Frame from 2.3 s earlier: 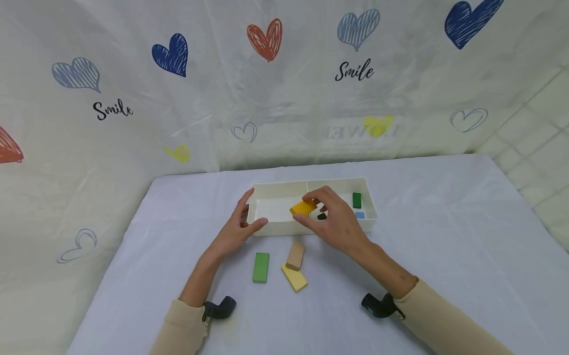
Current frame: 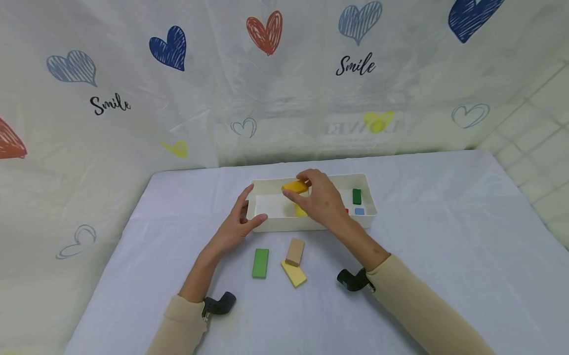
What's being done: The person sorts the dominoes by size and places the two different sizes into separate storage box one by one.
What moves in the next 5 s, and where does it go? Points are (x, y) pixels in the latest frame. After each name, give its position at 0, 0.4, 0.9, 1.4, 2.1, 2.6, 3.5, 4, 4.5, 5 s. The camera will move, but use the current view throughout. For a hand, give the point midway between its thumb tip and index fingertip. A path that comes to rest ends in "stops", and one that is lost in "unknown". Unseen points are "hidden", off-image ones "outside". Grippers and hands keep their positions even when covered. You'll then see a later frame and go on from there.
orange-yellow domino: (295, 186) (294, 185) (293, 185) (292, 184) (297, 187) (291, 201) stops
right hand: (298, 187) (297, 186) (296, 183) (297, 182) (304, 181) (305, 179) (303, 192) (302, 205) (301, 212) (297, 219)

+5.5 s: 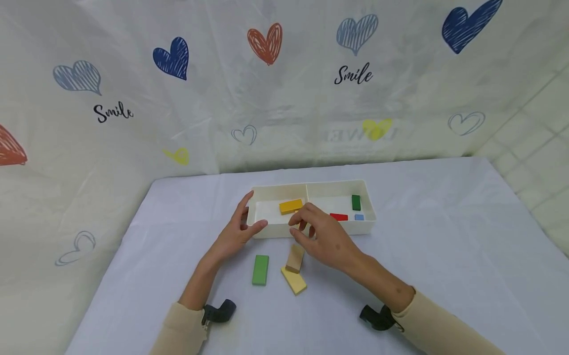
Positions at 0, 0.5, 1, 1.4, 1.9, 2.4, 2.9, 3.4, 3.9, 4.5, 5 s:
tan wooden domino: (295, 258) (295, 258) (295, 258) (294, 259) (294, 259) (293, 258) (293, 255) (291, 247) (291, 244) (290, 229) (289, 220)
right hand: (298, 232) (297, 242) (296, 250) (296, 262) (295, 264) (295, 264) (294, 259) (292, 248) (291, 245) (291, 230) (291, 221)

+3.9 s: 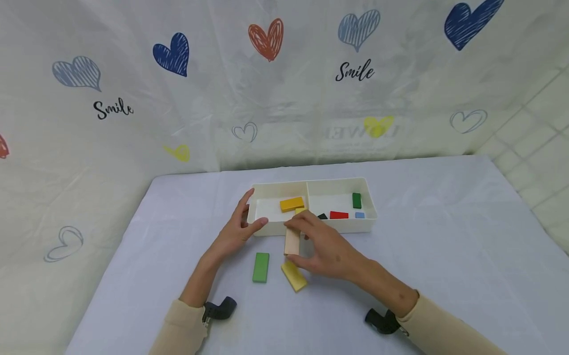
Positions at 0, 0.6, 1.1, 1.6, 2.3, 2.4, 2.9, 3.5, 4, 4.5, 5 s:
tan wooden domino: (292, 242) (290, 226) (290, 217) (290, 212) (290, 205) (290, 204) (291, 204) (288, 205) (288, 207) (277, 215) (277, 215)
right hand: (292, 243) (292, 228) (292, 219) (294, 214) (294, 206) (294, 206) (294, 205) (292, 205) (290, 207) (289, 205) (290, 202)

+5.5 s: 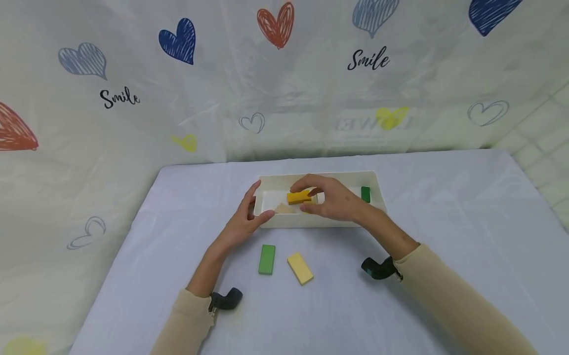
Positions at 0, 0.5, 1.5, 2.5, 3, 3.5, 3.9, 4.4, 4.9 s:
right hand: (303, 201) (306, 207) (307, 220) (304, 244) (303, 265) (304, 273) (305, 274) (306, 273) (301, 265)

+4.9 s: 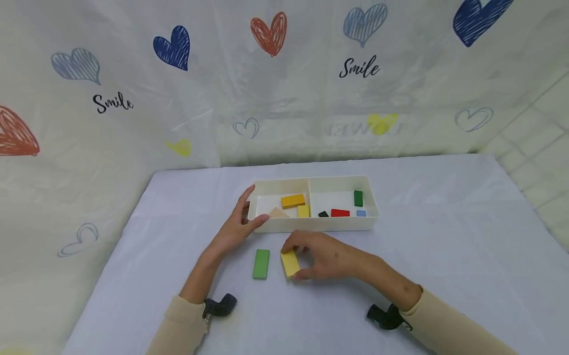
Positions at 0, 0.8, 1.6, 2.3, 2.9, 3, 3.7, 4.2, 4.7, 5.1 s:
pale yellow domino: (290, 263) (287, 255) (287, 243) (286, 226) (287, 214) (287, 212) (284, 201) (280, 198) (274, 195) (271, 195)
right hand: (295, 268) (291, 260) (291, 250) (291, 234) (291, 222) (291, 220) (289, 207) (284, 202) (280, 197) (277, 196)

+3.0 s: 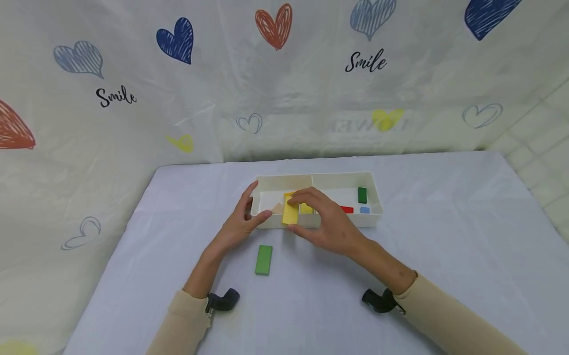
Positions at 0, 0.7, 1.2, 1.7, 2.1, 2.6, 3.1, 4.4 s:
pale yellow domino: (291, 209) (288, 198) (283, 194) (277, 192) (275, 191) (273, 190) (269, 189) (262, 188)
right hand: (295, 217) (293, 204) (288, 199) (284, 194) (281, 193) (278, 191) (275, 190) (269, 189)

